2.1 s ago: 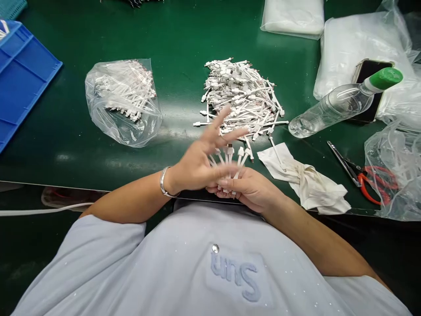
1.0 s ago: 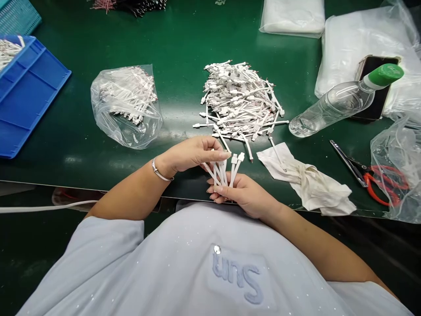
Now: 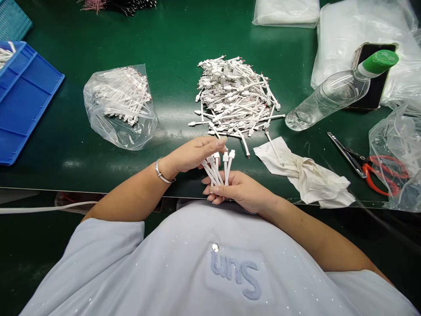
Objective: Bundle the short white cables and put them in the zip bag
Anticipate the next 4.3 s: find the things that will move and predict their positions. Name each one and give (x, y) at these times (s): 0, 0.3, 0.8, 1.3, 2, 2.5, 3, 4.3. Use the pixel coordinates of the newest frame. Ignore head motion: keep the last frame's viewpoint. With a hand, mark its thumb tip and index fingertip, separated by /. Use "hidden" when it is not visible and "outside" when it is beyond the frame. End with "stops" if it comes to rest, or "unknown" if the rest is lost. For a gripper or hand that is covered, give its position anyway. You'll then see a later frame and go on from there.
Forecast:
bundle of short white cables: (218, 170) (219, 173) (218, 179) (223, 182) (195, 195) hidden hidden hidden
short white cable: (274, 147) (274, 147) (274, 147) (274, 147) (274, 147) (274, 147) (274, 147) (308, 146)
short white cable: hidden hidden (248, 170) (250, 172) (253, 173) (253, 173) (253, 173) (352, 179)
left hand: (229, 140)/(225, 157) (235, 155)/(223, 163) (233, 150)/(221, 160) (235, 150)/(226, 157) (176, 193)/(181, 193) (128, 136)/(126, 131) unknown
right hand: (208, 192)/(204, 185) (208, 193)/(203, 186) (237, 175)/(241, 182) (217, 174)/(210, 162) (196, 210)/(196, 207) (207, 219)/(200, 210) (237, 230)/(229, 229) (326, 168)/(318, 169)

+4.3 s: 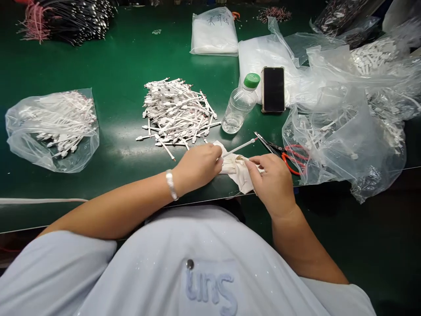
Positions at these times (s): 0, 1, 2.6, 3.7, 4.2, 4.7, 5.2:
short white cable: (238, 147) (228, 146) (227, 149) (209, 149) (222, 158) (216, 159) (216, 158)
white wiping cloth: (238, 169) (238, 183) (252, 154) (229, 160) (230, 161) (227, 162) (221, 170)
clear bottle with green cap: (240, 104) (240, 104) (309, 100) (246, 108) stops
left hand: (217, 162)/(213, 163) (261, 170)/(241, 172) (218, 154)/(215, 154) (202, 166)/(200, 171) (203, 165)/(203, 169) (203, 165)/(200, 170) (200, 170)/(200, 174)
right hand: (245, 163)/(244, 165) (268, 161)/(254, 167) (305, 98)/(293, 99) (226, 168)/(217, 171) (224, 170)/(217, 173) (235, 164)/(229, 167) (207, 154)/(201, 154)

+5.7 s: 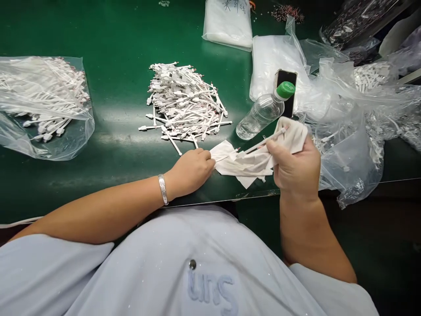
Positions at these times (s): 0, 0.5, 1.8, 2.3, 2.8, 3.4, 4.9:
short white cable: (231, 156) (237, 156) (229, 154) (230, 155) (228, 155) (230, 158) (36, 172)
short white cable: (261, 144) (248, 168) hidden hidden hidden hidden hidden
white wiping cloth: (260, 156) (251, 174) (239, 163) (235, 164) (240, 164) (237, 165) hidden
left hand: (213, 167)/(207, 169) (239, 190)/(236, 172) (217, 170)/(212, 173) (217, 170)/(211, 174) (217, 171)/(210, 175) (218, 171)/(212, 169) (6, 182)/(22, 182)
right hand: (269, 140)/(280, 122) (254, 167)/(261, 154) (243, 174)/(232, 175) (247, 173)/(239, 177) (244, 172)/(236, 177) (258, 170)/(246, 168) unknown

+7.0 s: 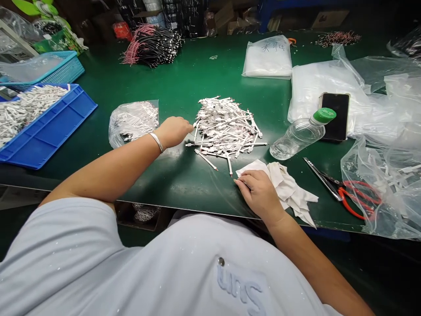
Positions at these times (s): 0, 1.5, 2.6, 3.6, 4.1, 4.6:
bundle of short white cables: hidden hidden (207, 145) (227, 167) (216, 156) (216, 158)
right hand: (238, 181)/(237, 185) (238, 181)/(238, 185) (228, 172)/(226, 163) (218, 175)/(228, 182) (214, 166)/(219, 174) (216, 164)/(220, 166)

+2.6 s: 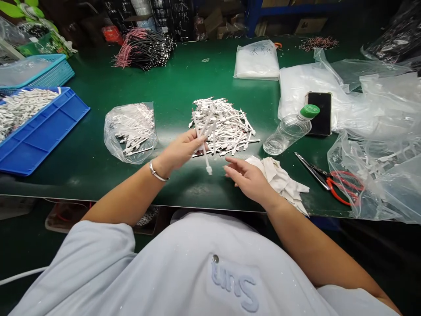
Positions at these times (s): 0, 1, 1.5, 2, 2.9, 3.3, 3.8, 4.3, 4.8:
bundle of short white cables: (204, 143) (224, 163) (212, 154) (213, 155) (208, 150) (211, 165) (217, 165) (215, 160) (205, 159)
left hand: (210, 137)/(205, 144) (217, 166)/(221, 167) (220, 157)/(219, 163) (216, 156)/(222, 158) (207, 148)/(215, 151) (219, 158)/(218, 169) (224, 164)/(223, 175) (221, 163)/(225, 167) (212, 152)/(214, 151)
right hand: (225, 168)/(223, 160) (215, 171)/(225, 177) (211, 163)/(216, 171) (213, 161)/(217, 163) (225, 150)/(232, 149) (219, 166)/(221, 161) (220, 159)/(226, 163) (216, 163)/(219, 160) (215, 170)/(213, 170)

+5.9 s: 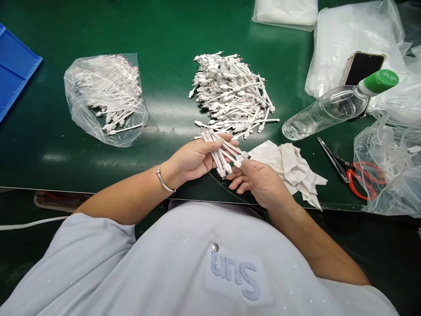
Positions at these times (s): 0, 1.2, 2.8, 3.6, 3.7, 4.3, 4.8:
bundle of short white cables: (222, 153) (211, 141) (204, 130) (218, 147) (222, 154) (222, 203) (222, 202)
left hand: (223, 142)/(231, 139) (209, 129)/(218, 127) (209, 126)/(215, 117) (219, 138)/(230, 133) (222, 140)/(234, 139) (221, 221)/(243, 213) (199, 224)/(209, 195)
right hand: (237, 161)/(229, 170) (254, 187)/(266, 197) (360, 288)/(352, 306) outside (320, 306)/(291, 301) (221, 226)/(206, 216) (218, 224)/(202, 211)

